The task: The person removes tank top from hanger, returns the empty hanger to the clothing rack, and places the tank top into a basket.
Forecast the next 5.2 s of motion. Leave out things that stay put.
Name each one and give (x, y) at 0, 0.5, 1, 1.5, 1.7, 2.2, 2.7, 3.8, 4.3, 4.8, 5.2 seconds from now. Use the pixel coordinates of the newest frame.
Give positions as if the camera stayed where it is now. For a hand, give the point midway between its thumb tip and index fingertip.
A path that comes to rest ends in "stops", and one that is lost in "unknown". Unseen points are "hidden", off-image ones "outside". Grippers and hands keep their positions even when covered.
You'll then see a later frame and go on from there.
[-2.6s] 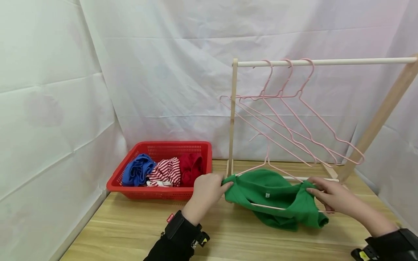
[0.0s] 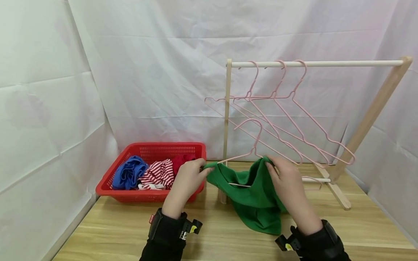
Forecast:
green tank top: (251, 196) (249, 194) (249, 193) (248, 192) (248, 191) (246, 186) (247, 186) (249, 194) stops
pink wire hanger: (254, 158) (257, 157) (258, 156) (265, 155) (267, 154) (273, 152) (276, 151) (265, 157) (262, 158) (258, 158) (252, 155)
left hand: (209, 172) (212, 170) (212, 169) (202, 161) (197, 159) (187, 157) (187, 157) (206, 167) (207, 171) (201, 168) (195, 166)
right hand: (267, 160) (263, 157) (264, 157) (270, 155) (272, 154) (278, 153) (281, 152) (271, 157) (267, 159) stops

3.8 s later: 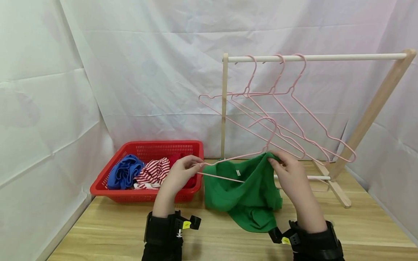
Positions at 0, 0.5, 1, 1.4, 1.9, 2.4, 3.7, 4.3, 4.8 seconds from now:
pink wire hanger: (264, 155) (260, 156) (256, 156) (250, 153) (240, 149) (227, 146) (217, 144) (215, 143) (213, 142)
left hand: (203, 165) (204, 170) (197, 167) (191, 164) (181, 163) (171, 163) (161, 163) stops
right hand: (270, 155) (265, 157) (262, 158) (263, 158) (266, 158) (269, 158) (274, 158) (279, 159) (282, 162)

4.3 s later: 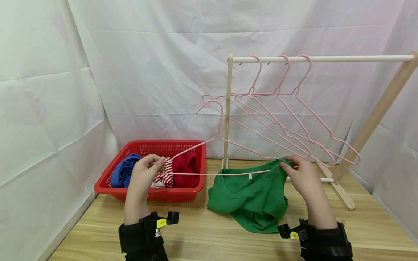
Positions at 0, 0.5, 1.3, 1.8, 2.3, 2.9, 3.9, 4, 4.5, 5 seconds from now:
pink wire hanger: (218, 143) (216, 142) (217, 143) (224, 144) (235, 146) (238, 147) (249, 148) (252, 148) (256, 141) (280, 130)
left hand: (163, 161) (162, 161) (164, 162) (168, 161) (175, 160) (177, 157) (170, 150) (169, 150) (176, 150) (183, 148)
right hand: (283, 160) (286, 163) (276, 165) (275, 166) (283, 169) (282, 172) (288, 168) (289, 167) (297, 165) (316, 162)

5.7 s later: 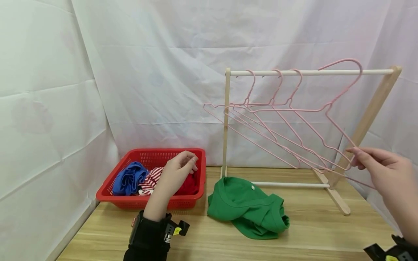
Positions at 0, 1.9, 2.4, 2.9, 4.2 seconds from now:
pink wire hanger: (323, 119) hidden (384, 129) (355, 122) (313, 109)
left hand: (197, 160) (217, 174) (220, 176) (229, 176) (236, 178)

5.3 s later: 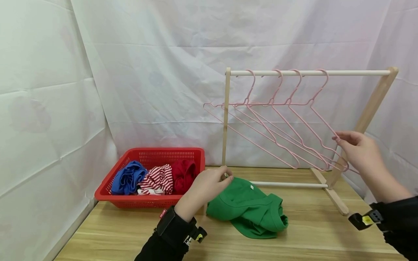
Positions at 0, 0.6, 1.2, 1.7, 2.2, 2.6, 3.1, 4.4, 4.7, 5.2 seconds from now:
green tank top: (247, 207) (247, 207) (247, 207) (247, 207) (247, 207) (247, 207) (247, 207) (250, 216) (250, 217) (236, 210)
left hand: (233, 179) (230, 173) (228, 168) (232, 182) (236, 194) (237, 204) (235, 208) (227, 215) (226, 205) (219, 178)
right hand: (338, 135) (334, 133) (288, 162) (265, 189) (259, 212) (259, 218) (259, 216) (266, 212) (267, 207) (267, 199)

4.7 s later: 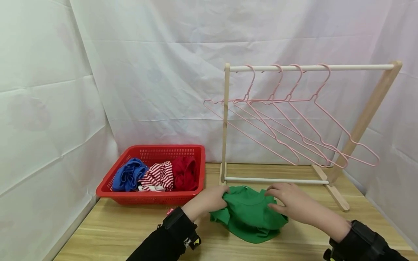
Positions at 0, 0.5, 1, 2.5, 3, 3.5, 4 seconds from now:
green tank top: (250, 213) (236, 207) (228, 209) (235, 206) (234, 205) (231, 190) hidden
left hand: (226, 202) (219, 175) (222, 177) (230, 198) (228, 194) (222, 179) unknown
right hand: (267, 204) (267, 195) (260, 197) (256, 201) (254, 189) (253, 177) unknown

